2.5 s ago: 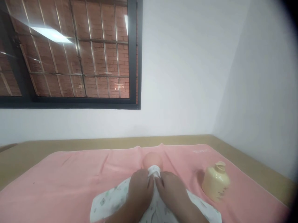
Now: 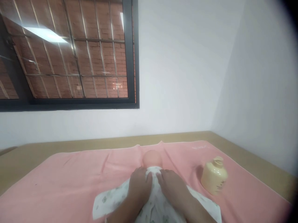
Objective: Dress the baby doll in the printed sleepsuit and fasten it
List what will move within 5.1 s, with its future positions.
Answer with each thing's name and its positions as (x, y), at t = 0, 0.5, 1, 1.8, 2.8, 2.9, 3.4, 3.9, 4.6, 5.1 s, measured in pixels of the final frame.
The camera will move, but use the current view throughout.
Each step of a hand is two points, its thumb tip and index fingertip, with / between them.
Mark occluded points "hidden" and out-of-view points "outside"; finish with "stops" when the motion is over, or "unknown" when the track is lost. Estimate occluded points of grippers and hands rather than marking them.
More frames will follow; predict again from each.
white printed baby sleepsuit: (156, 203) (156, 207) (156, 207) (157, 209) (148, 207) (145, 206) stops
left hand: (147, 172)/(148, 176) (149, 172)/(148, 175) (148, 172)/(148, 175) (149, 173)/(148, 176) (145, 168)/(144, 179) (144, 167)/(145, 177) (143, 168)/(143, 176) stops
right hand: (160, 171)/(161, 179) (159, 171)/(162, 179) (159, 171)/(162, 179) (159, 171)/(162, 178) (153, 185)/(151, 163) (148, 197)/(145, 172) (148, 198)/(146, 172) (146, 199)/(145, 170) (148, 202)/(145, 175) (146, 205)/(144, 177)

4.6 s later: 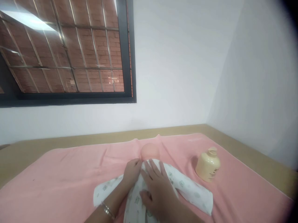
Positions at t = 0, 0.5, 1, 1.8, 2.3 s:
white printed baby sleepsuit: (141, 195) (141, 196) (159, 180) (169, 182) (169, 182)
left hand: (140, 162)/(139, 169) (140, 162)/(140, 169) (145, 157)/(143, 155) (197, 139)/(210, 146) (194, 139)/(208, 146)
right hand: (145, 192)/(142, 167) (143, 195)/(141, 170) (176, 185)/(167, 165) (214, 153)/(204, 145) (215, 148)/(212, 132)

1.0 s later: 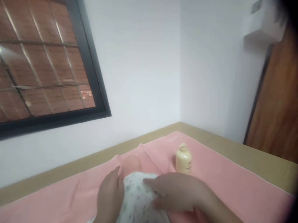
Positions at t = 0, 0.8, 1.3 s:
white printed baby sleepsuit: (139, 200) (148, 199) (148, 199)
left hand: (124, 178)/(123, 175) (169, 142)/(181, 146) (167, 143)/(179, 146)
right hand: (153, 200)/(143, 181) (185, 151)/(178, 145) (184, 147)/(179, 132)

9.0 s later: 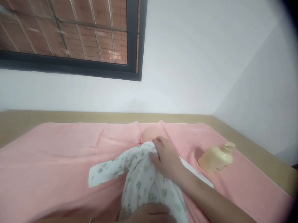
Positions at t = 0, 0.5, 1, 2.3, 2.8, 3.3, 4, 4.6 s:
white printed baby sleepsuit: (150, 181) (150, 181) (149, 167) (149, 176) (152, 178) (152, 180) stops
right hand: (153, 154)/(153, 144) (155, 158)/(152, 147) (164, 153)/(162, 155) (156, 150)/(157, 158) (158, 148)/(160, 159) (157, 148)/(160, 158) (158, 149)/(163, 159) (157, 149)/(159, 157)

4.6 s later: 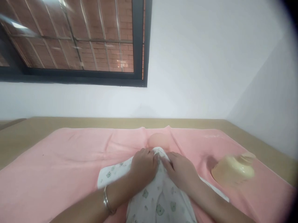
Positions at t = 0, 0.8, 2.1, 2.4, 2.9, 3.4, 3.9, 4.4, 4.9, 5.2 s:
white printed baby sleepsuit: (159, 191) (157, 174) (159, 187) (158, 188) (158, 188) (160, 187) (161, 187) (161, 188) (162, 189) (162, 191)
right hand: (164, 156)/(167, 165) (161, 163)/(163, 164) (163, 160)/(166, 167) (163, 164)/(167, 169) (164, 164)/(168, 169) (165, 161)/(168, 167) (166, 158)/(169, 165) (166, 158)/(170, 166) (166, 157)/(169, 165) (165, 156)/(169, 163)

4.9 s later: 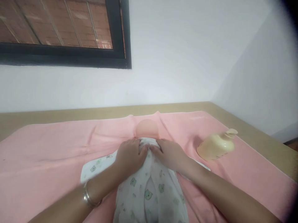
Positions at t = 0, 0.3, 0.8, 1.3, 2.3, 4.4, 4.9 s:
white printed baby sleepsuit: (149, 177) (149, 178) (150, 179) (150, 179) (149, 175) (153, 218) outside
left hand: (146, 144)/(142, 151) (146, 144)/(143, 149) (151, 146)/(145, 147) (152, 156)/(151, 146) (147, 141)/(145, 149) unknown
right hand: (152, 144)/(157, 151) (152, 143)/(156, 149) (152, 145)/(156, 150) (152, 155)/(152, 149) (154, 142)/(157, 149) outside outside

